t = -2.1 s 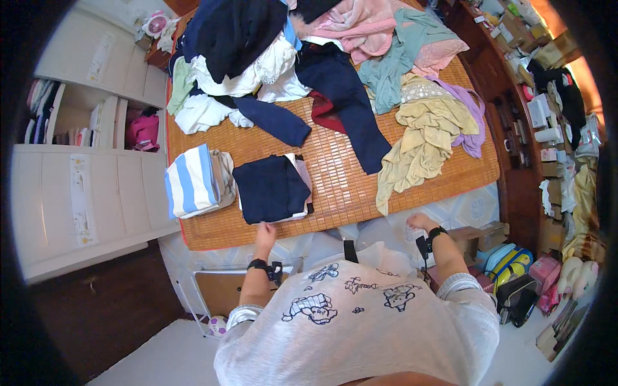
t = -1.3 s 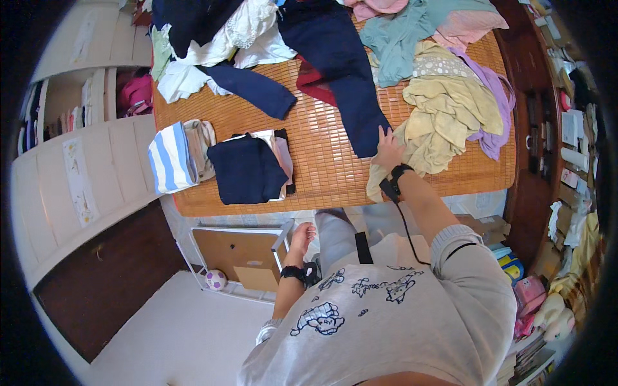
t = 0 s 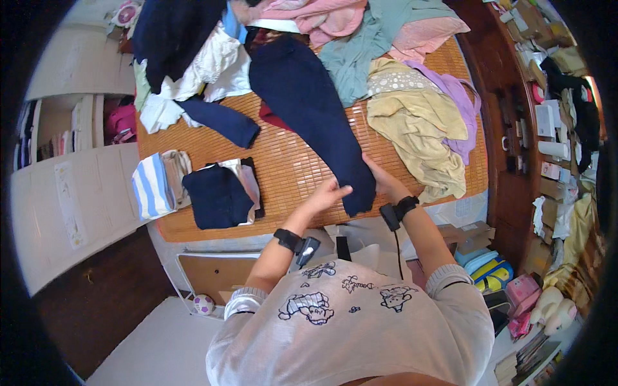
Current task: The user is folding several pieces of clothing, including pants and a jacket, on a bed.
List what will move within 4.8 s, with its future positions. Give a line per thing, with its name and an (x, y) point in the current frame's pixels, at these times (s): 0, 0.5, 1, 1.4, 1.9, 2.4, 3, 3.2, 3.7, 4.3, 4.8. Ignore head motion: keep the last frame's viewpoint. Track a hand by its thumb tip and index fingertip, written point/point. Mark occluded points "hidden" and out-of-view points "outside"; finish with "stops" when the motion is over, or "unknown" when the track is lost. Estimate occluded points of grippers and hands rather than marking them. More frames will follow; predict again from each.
navy blue pants: (313, 114) (292, 230) (276, 329) (272, 374) (308, 346) (310, 315) (324, 274) (322, 277) (333, 196) (363, 167) (357, 231)
left hand: (351, 187)/(355, 177) (329, 228)/(336, 219) (292, 206)/(300, 204) (289, 285)/(317, 237) (274, 282)/(301, 249) (317, 313)/(274, 270) (258, 333)/(191, 372) (242, 346)/(205, 382) (146, 321)/(120, 284) unknown
right hand: (363, 151)/(347, 157) (343, 190)/(337, 170) (331, 274)/(324, 254) (372, 226)/(346, 235) (397, 218)/(390, 192) (318, 291)/(369, 270) (377, 349)/(426, 341) (384, 369)/(415, 355) outside/(536, 362) unknown

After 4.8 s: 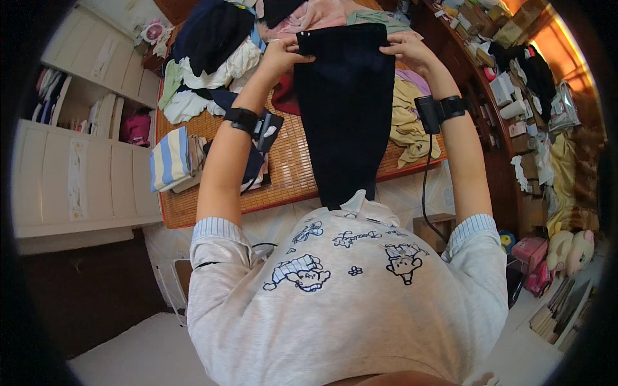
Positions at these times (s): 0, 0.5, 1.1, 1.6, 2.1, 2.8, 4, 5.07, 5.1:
navy blue pants: (345, 111) (356, 38) (338, 152) (340, 163) (341, 149) (337, 146) (337, 150) (339, 156) (339, 157)
left hand: (312, 58)/(313, 43) (320, 10)/outside (316, 199)/(328, 189) (327, 204)/(327, 194) (324, 135)/(319, 128) (320, 129)/(317, 122) (334, 167)/(334, 143) (318, 182)/(308, 169) (319, 182)/(308, 170)
right hand: (380, 48)/(379, 36) (411, 11)/outside (380, 193)/(368, 188) (372, 203)/(367, 195) (362, 131)/(364, 125) (357, 126)/(358, 121) (343, 160)/(345, 146) (361, 178)/(376, 174) (361, 179)/(377, 175)

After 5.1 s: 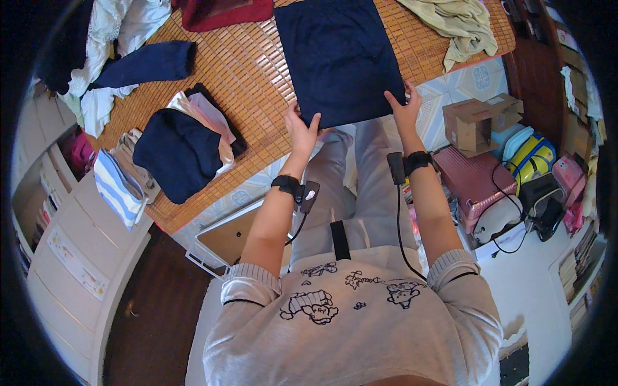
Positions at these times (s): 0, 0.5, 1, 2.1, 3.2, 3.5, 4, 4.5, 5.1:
navy blue pants: (339, 62) (351, 93) (356, 92) (361, 56) (356, 63) (355, 89) (277, 108) (155, 171) (170, 162)
left hand: (319, 112)/(295, 98) (312, 125)/(295, 89) (303, 106)/(316, 102) (324, 59)/(308, 44) (331, 73)/(309, 83) (316, 94)/(311, 103) (227, 129)/(243, 123) (135, 188)/(148, 173) (168, 166)/(156, 162)
right hand: (385, 90)/(407, 78) (398, 125)/(391, 86) (416, 106)/(403, 104) (397, 64)/(411, 56) (390, 60)/(412, 51) (390, 80)/(393, 82) (331, 74)/(335, 72) (165, 144)/(178, 134) (188, 128)/(196, 102)

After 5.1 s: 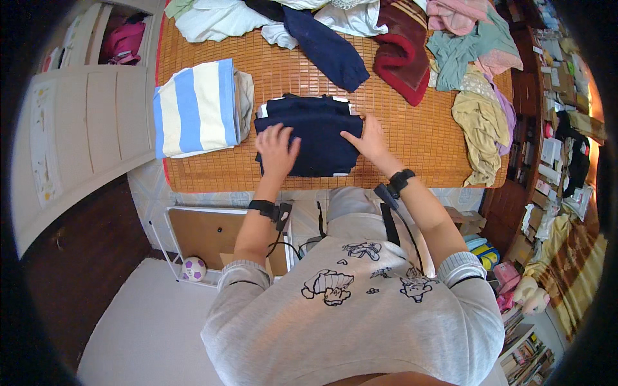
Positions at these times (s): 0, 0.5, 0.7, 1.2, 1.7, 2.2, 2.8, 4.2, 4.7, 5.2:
mint green pants: (464, 50) (464, 50) (464, 50) (464, 50) (464, 50) (464, 50) (464, 50) (502, 120) (505, 143) (509, 167)
left hand: (299, 138)/(290, 126) (318, 144)/(312, 116) (317, 144)/(313, 115) (317, 140)/(313, 113) (313, 130)/(305, 106) (317, 156)/(308, 157) (307, 218)/(303, 219) (423, 166)/(425, 142) (455, 126)/(455, 97) (456, 154)/(461, 140)
right hand: (345, 129)/(356, 116) (329, 159)/(317, 128) (328, 158)/(317, 127) (335, 157)/(325, 132) (416, 175)/(418, 168) (427, 201)/(426, 201) (426, 147)/(423, 141) (445, 164)/(442, 158) (478, 169)/(466, 153) (510, 167)/(504, 176)

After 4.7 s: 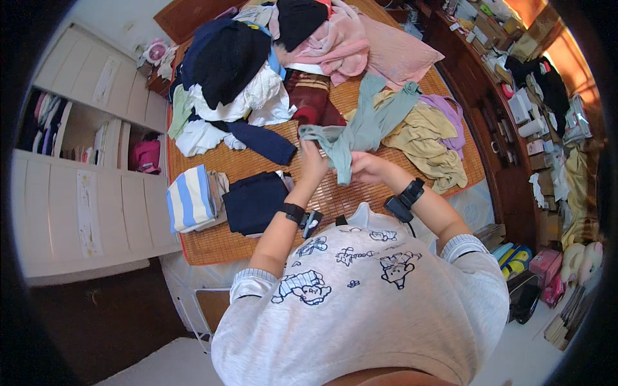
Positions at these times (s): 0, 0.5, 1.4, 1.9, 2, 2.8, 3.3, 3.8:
mint green pants: (359, 130) (358, 147) (368, 169) (364, 190) (363, 190) (337, 215) (320, 221) (324, 191)
left hand: (332, 149)/(316, 129) (326, 168)/(327, 155) (333, 176)/(348, 166) (340, 219)/(345, 208) (334, 209)/(338, 197) (315, 188)/(305, 191) (310, 216)/(295, 219) (301, 178)/(282, 174)
right hand: (348, 167)/(333, 161) (363, 144)/(356, 155) (385, 192)/(379, 163) (395, 187)/(398, 179) (393, 185)/(398, 177) (368, 220)/(362, 209) (340, 183)/(339, 171) (349, 143)/(347, 134)

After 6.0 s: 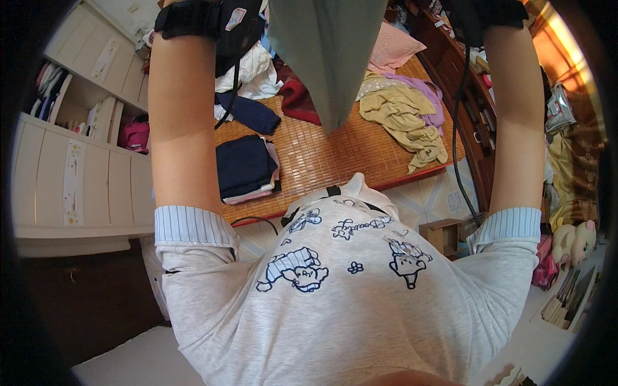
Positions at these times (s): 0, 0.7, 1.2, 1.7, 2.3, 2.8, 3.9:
mint green pants: hidden hidden (339, 38) outside (352, 100) (329, 174) (336, 154)

